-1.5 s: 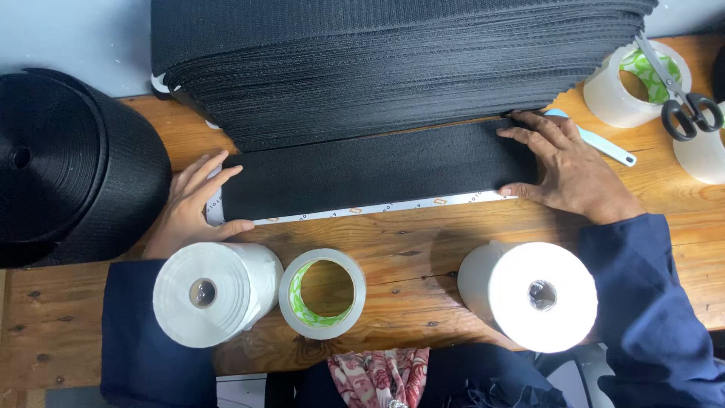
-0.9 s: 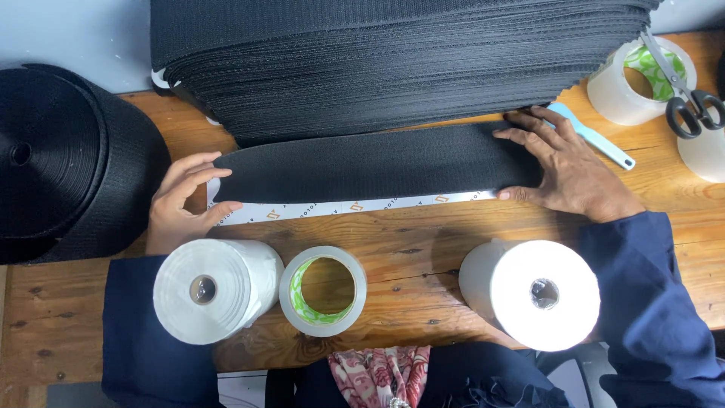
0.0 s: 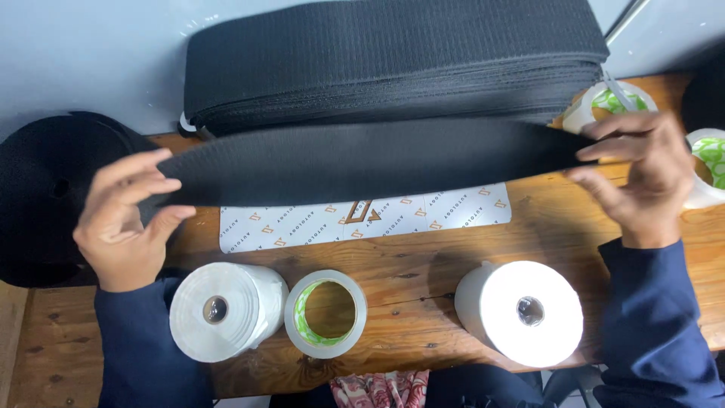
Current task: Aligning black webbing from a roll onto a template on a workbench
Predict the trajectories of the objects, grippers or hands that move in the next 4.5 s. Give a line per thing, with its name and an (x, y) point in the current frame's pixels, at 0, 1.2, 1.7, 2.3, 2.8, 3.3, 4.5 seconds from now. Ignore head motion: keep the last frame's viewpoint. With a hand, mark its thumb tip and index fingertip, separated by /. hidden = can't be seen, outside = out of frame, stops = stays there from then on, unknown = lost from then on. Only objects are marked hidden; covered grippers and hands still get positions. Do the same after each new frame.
cut black webbing strip: (368, 161) (400, 27) (391, 34) (396, 30) (394, 35) (397, 31) (379, 37)
left hand: (193, 201)/(172, 183) (194, 77)/(197, 63) (208, 94)/(212, 72) (211, 92)/(213, 70) (215, 93)/(212, 58) (216, 90)/(215, 70) (146, 318)/(144, 261)
right hand: (567, 171)/(584, 153) (588, 8)/outside (579, 42)/(595, 25) (576, 53)/(594, 30) (569, 64)/(587, 32) (569, 64)/(587, 32) (632, 120)/(625, 83)

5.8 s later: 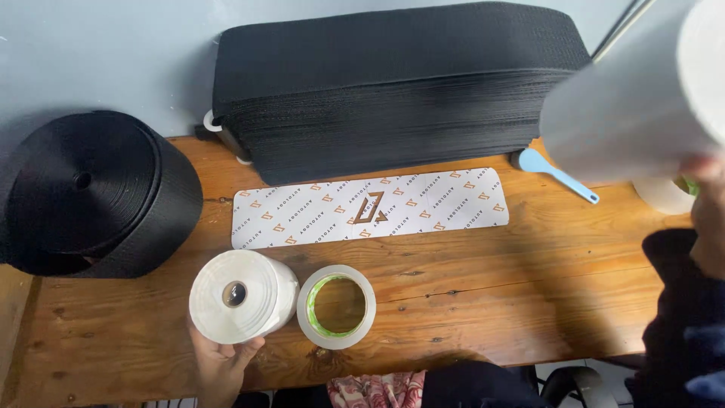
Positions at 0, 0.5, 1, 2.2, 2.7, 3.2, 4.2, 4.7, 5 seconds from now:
white plastic film roll: (241, 296) (242, 299) (240, 299) (241, 296) (244, 302) (242, 297) (233, 27) (273, 44) (289, 85)
white plastic film roll: (646, 102) (551, 25) (523, 45) (532, 45) stops
clear tape roll with green core: (336, 306) (336, 306) (336, 306) (414, 59) (395, 35) (401, 82) stops
left hand: (260, 340)/(203, 298) (260, 342)/(207, 299) (258, 341)/(206, 298) (260, 340)/(202, 295) (260, 344)/(206, 301) (279, 334)/(180, 299) (266, 48)/outside (305, 58)/outside (286, 79)/(187, 41)
right hand: (684, 155)/(694, 127) outside (528, 29)/outside (404, 134)/(437, 86) (380, 83)/(419, 44) (389, 279)/(384, 276) (392, 271)/(387, 271) (392, 268)/(388, 269) (399, 271)/(392, 272)

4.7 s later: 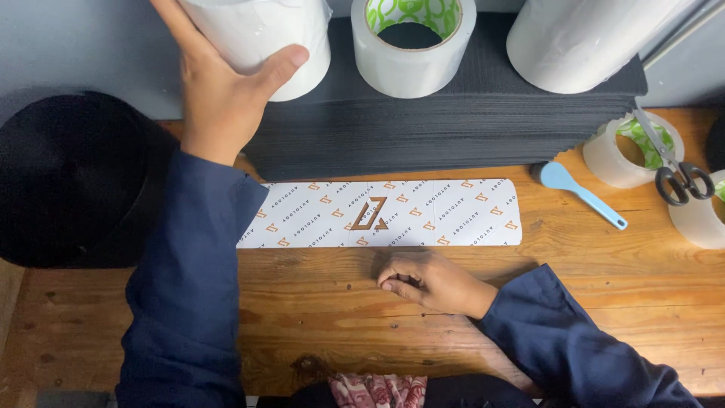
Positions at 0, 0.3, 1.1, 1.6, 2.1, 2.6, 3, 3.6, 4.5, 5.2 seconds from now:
white plastic film roll: (263, 36) (279, 87) stops
white logo-printed template: (372, 213) (372, 213) (377, 214) (376, 214) (376, 213) (384, 224) (403, 257) (407, 233) (376, 224) (376, 233)
large black webbing roll: (79, 181) (79, 181) (79, 181) (76, 188) (81, 190) (95, 192) (109, 194) (120, 194) (141, 192) (141, 193)
left hand: (301, 52)/outside (272, 81)/(153, 35) (258, 204)/(259, 190) (137, 243)/(122, 189) (170, 226)/(160, 190) (159, 231)/(157, 189) (217, 261)/(236, 253) (294, 296)/(306, 296) (369, 232)/(387, 227) (378, 241)/(381, 222)
right hand: (385, 287)/(381, 287) (392, 292)/(385, 291) (437, 242)/(441, 201) (441, 239)/(436, 197) (441, 239)/(436, 197) (452, 246)/(441, 200) (466, 243)/(446, 204) (482, 208)/(476, 192) (457, 262)/(445, 231) (441, 231)/(459, 216)

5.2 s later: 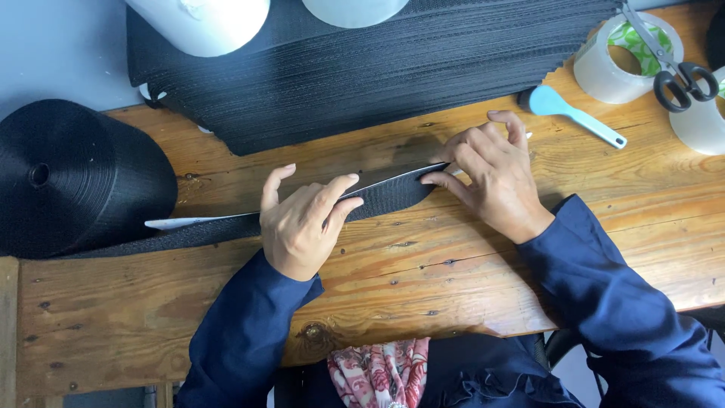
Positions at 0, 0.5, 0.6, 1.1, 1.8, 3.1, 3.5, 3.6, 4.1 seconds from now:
white logo-printed template: (357, 190) (352, 159) (365, 158) (375, 135) (379, 143) (426, 120) (416, 138) (417, 143) (422, 132)
large black webbing roll: (72, 178) (82, 175) (82, 174) (90, 170) (100, 169) (89, 175) stops
left hand: (357, 196)/(355, 175) (292, 185)/(288, 169) (291, 180)/(281, 185) (292, 185)/(274, 181) (293, 180)/(261, 191) (153, 158)/(136, 125) (276, 199)/(254, 164) (282, 208)/(259, 174) (264, 188)/(254, 184)
right hand: (423, 176)/(440, 157) (471, 137)/(473, 110) (489, 129)/(497, 115) (517, 120)/(523, 92) (536, 116)/(539, 106) (607, 92)/(608, 80) (613, 94)/(617, 83) (614, 94)/(618, 84) (618, 99)/(625, 80)

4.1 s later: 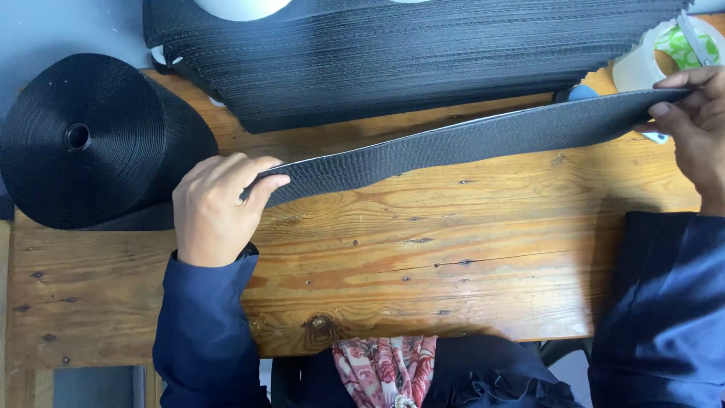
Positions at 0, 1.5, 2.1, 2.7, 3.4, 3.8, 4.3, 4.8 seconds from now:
white logo-printed template: (453, 125) (454, 126) (453, 130) (454, 148) (462, 120) (464, 118) (462, 126) (468, 127)
large black webbing roll: (100, 142) (99, 142) (98, 141) (99, 142) (101, 150) stops
left hand: (286, 172)/(274, 167) (265, 167)/(256, 167) (262, 161)/(257, 168) (266, 177)/(266, 187) (271, 165)/(264, 173) (273, 166)/(265, 173) (266, 168)/(265, 175) (268, 168)/(271, 175)
right hand: (656, 107)/(667, 88) (648, 111)/(663, 94) (650, 107)/(662, 93) (652, 112)/(663, 101) (653, 93)/(663, 77) (648, 90)/(667, 79) stops

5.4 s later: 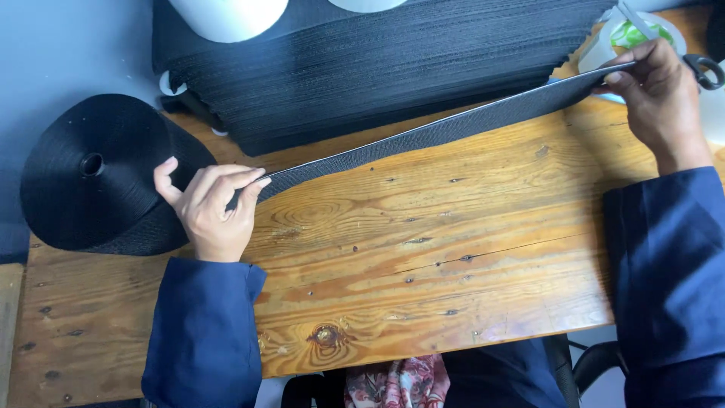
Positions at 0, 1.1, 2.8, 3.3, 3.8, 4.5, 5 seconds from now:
white logo-printed template: (439, 120) (428, 186) (424, 118) (393, 119) stops
large black webbing roll: (108, 175) (134, 180) (107, 171) (113, 162) (151, 140) (165, 136) (168, 137)
left hand: (261, 172)/(262, 179) (280, 253)/(286, 254) (246, 158)/(235, 164) (216, 157)/(201, 161) (202, 161)/(196, 158) (202, 164)/(194, 161) (207, 162)/(199, 165)
right hand: (609, 76)/(621, 68) (607, 166)/(587, 167) (632, 102)/(627, 98) (578, 115)/(586, 104) (566, 113)/(579, 116) (570, 109)/(586, 111) (580, 109)/(594, 113)

